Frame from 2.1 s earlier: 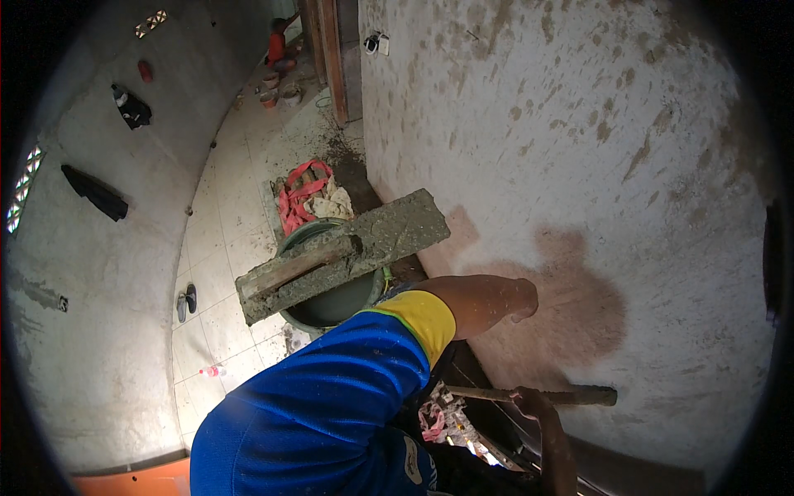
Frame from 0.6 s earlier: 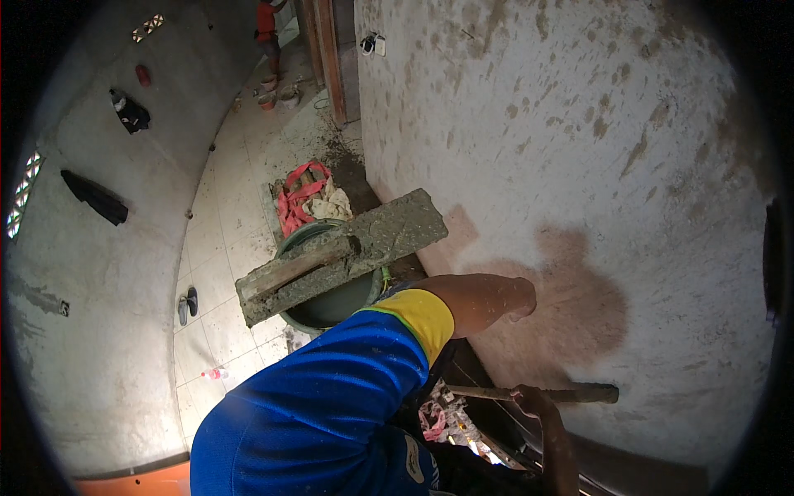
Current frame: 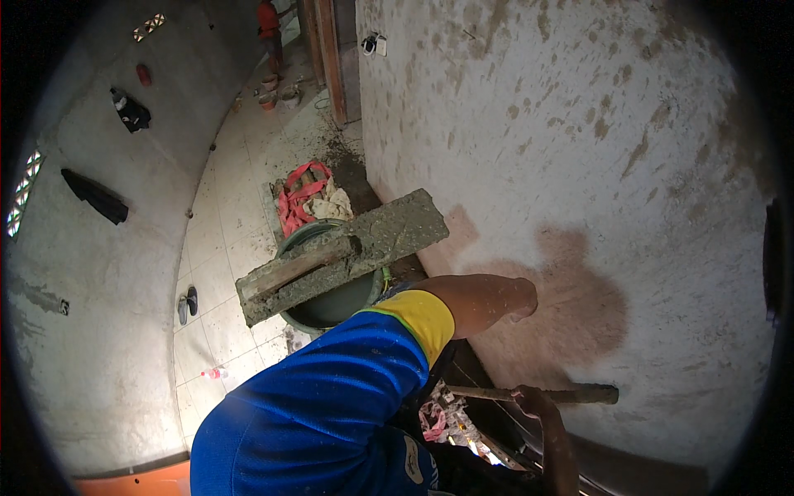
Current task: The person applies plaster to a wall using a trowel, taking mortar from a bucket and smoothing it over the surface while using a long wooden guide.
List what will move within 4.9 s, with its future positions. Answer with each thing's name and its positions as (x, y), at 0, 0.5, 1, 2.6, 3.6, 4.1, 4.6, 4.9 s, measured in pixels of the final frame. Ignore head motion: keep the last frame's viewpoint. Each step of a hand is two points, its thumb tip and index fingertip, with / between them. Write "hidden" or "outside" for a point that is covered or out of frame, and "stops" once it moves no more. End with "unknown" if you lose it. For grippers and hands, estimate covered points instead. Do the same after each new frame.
right hand: (517, 398)/(516, 394) (517, 398)/(516, 395) (516, 396)/(515, 393) (510, 389)/(509, 387) (506, 401)/(507, 398) (512, 398)/(512, 392) (507, 408)/(506, 405) (500, 411)/(502, 408)

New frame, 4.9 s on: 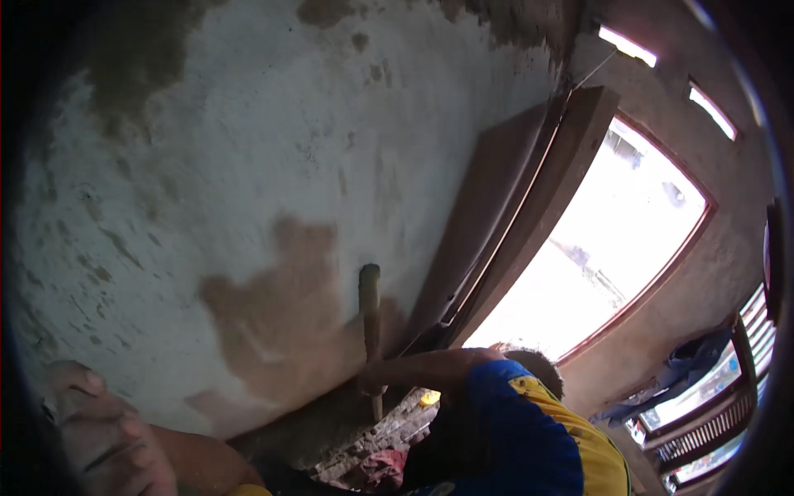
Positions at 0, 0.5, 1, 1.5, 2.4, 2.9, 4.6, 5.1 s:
left hand: outside/(128, 445) outside/(151, 433) (131, 479)/(112, 405) (102, 484)/(97, 435) unknown
right hand: (375, 393)/(373, 389) (369, 392)/(365, 393) (359, 395)/(359, 390) (344, 395)/(342, 393) (366, 397)/(363, 394) (366, 396)/(363, 394) (346, 390)/(344, 390) (360, 374)/(358, 369)

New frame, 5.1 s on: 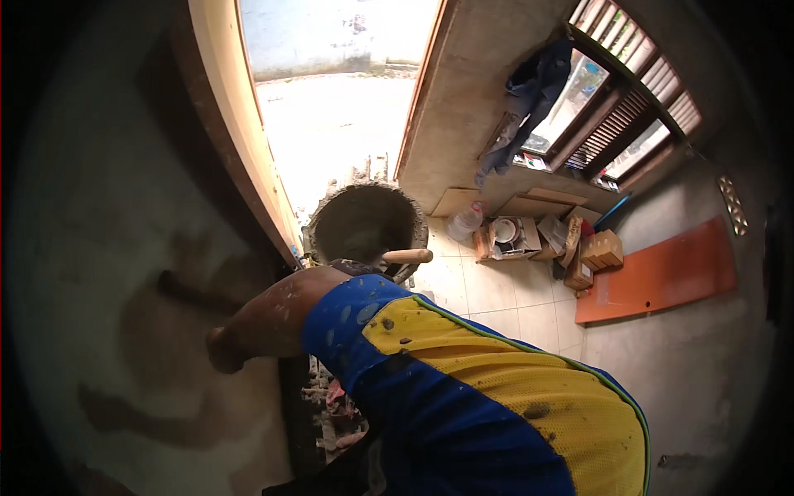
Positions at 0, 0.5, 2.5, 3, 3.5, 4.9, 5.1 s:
right hand: (242, 364)/(238, 360) (222, 343)/(220, 339) (210, 422)/(202, 418) (207, 398)/(201, 391) (208, 340)/(207, 334) (235, 306)/(232, 308) (250, 299)/(242, 296)

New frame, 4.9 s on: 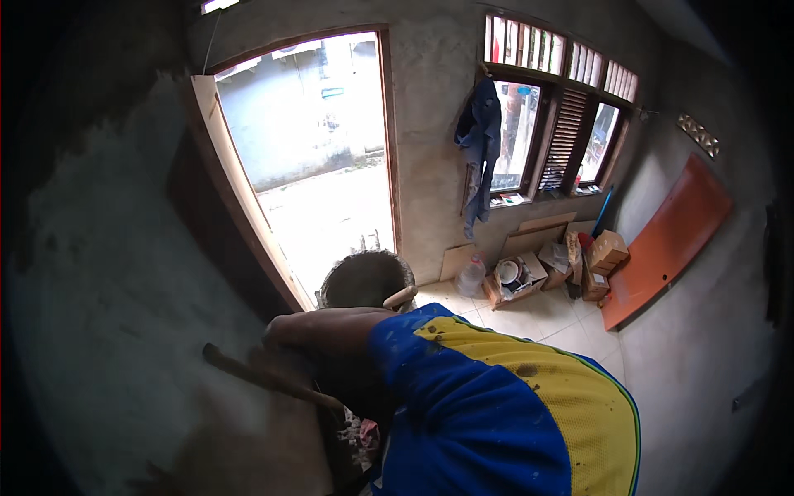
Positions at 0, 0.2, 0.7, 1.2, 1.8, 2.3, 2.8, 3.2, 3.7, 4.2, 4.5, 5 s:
right hand: (270, 351)/(267, 354) (282, 350)/(275, 349) (291, 350)/(285, 345) (281, 356)/(274, 353) (276, 355)/(272, 358) (283, 387)/(277, 390) (311, 429)/(305, 433) (308, 428)/(298, 435) (306, 432)/(297, 441) (312, 440)/(310, 440) (314, 450)/(311, 450) (298, 451)/(292, 453)

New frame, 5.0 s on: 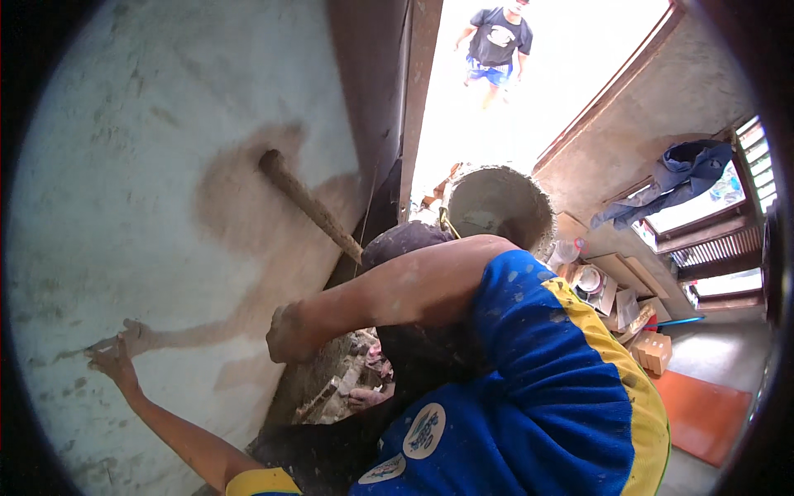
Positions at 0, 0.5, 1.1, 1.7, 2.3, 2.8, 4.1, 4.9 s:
empty mortar-stained bucket: (499, 213) (499, 213) (494, 222) (499, 219) (499, 217) (498, 215) (523, 293) (523, 279)
wooden-handled trowel: (512, 254) (512, 254) (512, 254) (517, 244) (497, 214) (534, 190) (561, 278) (566, 267)
right hand: (304, 357)/(295, 351) (448, 207)/(463, 193) (478, 227)/(474, 232) (537, 249)/(540, 246) (489, 222)/(487, 216) (530, 202)/(529, 196) (553, 278)/(552, 281) (556, 273)/(557, 275)

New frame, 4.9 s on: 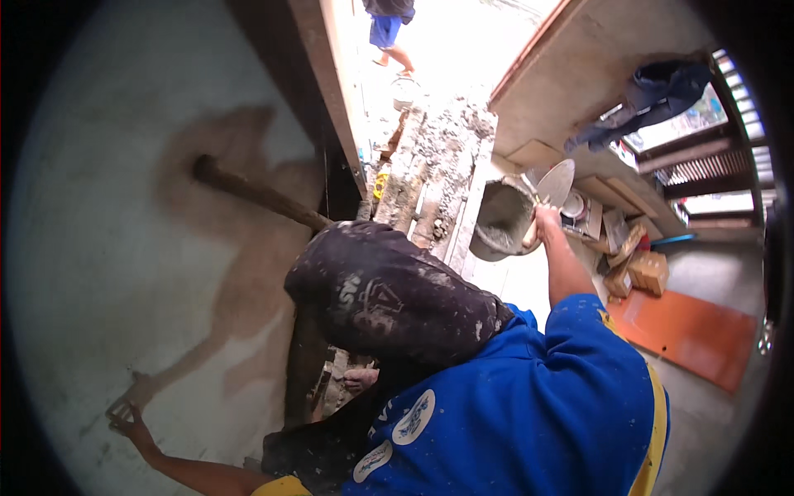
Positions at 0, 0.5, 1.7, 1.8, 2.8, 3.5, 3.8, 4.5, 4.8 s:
empty mortar-stained bucket: (502, 219) (511, 205) hidden hidden hidden hidden hidden hidden hidden
wooden-handled trowel: (546, 201) (539, 197) (505, 196) (505, 198) (188, 225) (220, 325) (219, 324) (222, 320) (214, 312)
left hand: (127, 401)/(107, 409) (239, 379)/(207, 356) (245, 388)/(230, 374) (246, 389)/(230, 375) (253, 378)/(235, 359) (257, 376)/(240, 359) unknown
right hand: (537, 208)/(538, 211) (532, 191)/(531, 194) (496, 202)/(495, 203) (497, 203)/(496, 204) (275, 250)/(270, 231) (269, 310)/(263, 304) (267, 309)/(263, 302) (271, 304)/(266, 297) (267, 300)/(259, 296)

